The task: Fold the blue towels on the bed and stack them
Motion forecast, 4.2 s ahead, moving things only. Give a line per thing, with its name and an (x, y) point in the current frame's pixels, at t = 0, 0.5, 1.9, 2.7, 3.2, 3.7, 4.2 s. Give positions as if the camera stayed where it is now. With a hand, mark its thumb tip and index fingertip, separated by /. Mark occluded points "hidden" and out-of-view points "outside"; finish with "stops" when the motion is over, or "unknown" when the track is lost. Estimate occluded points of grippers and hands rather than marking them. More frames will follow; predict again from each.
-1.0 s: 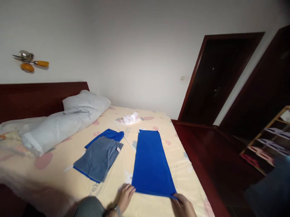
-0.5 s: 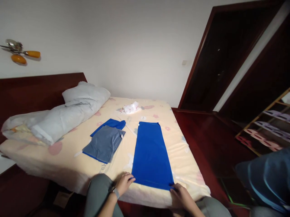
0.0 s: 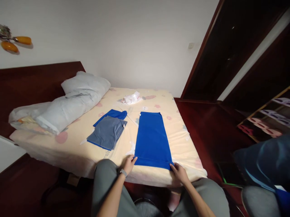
left hand: (137, 157)/(136, 160) (136, 159)/(136, 159) (136, 167)/(141, 162) (134, 157)/(135, 157) (136, 161)/(135, 160) (135, 159)/(134, 161) (139, 163)/(141, 159)
right hand: (170, 163)/(171, 167) (170, 164)/(172, 171) (171, 173)/(166, 166) (172, 163)/(170, 164) unknown

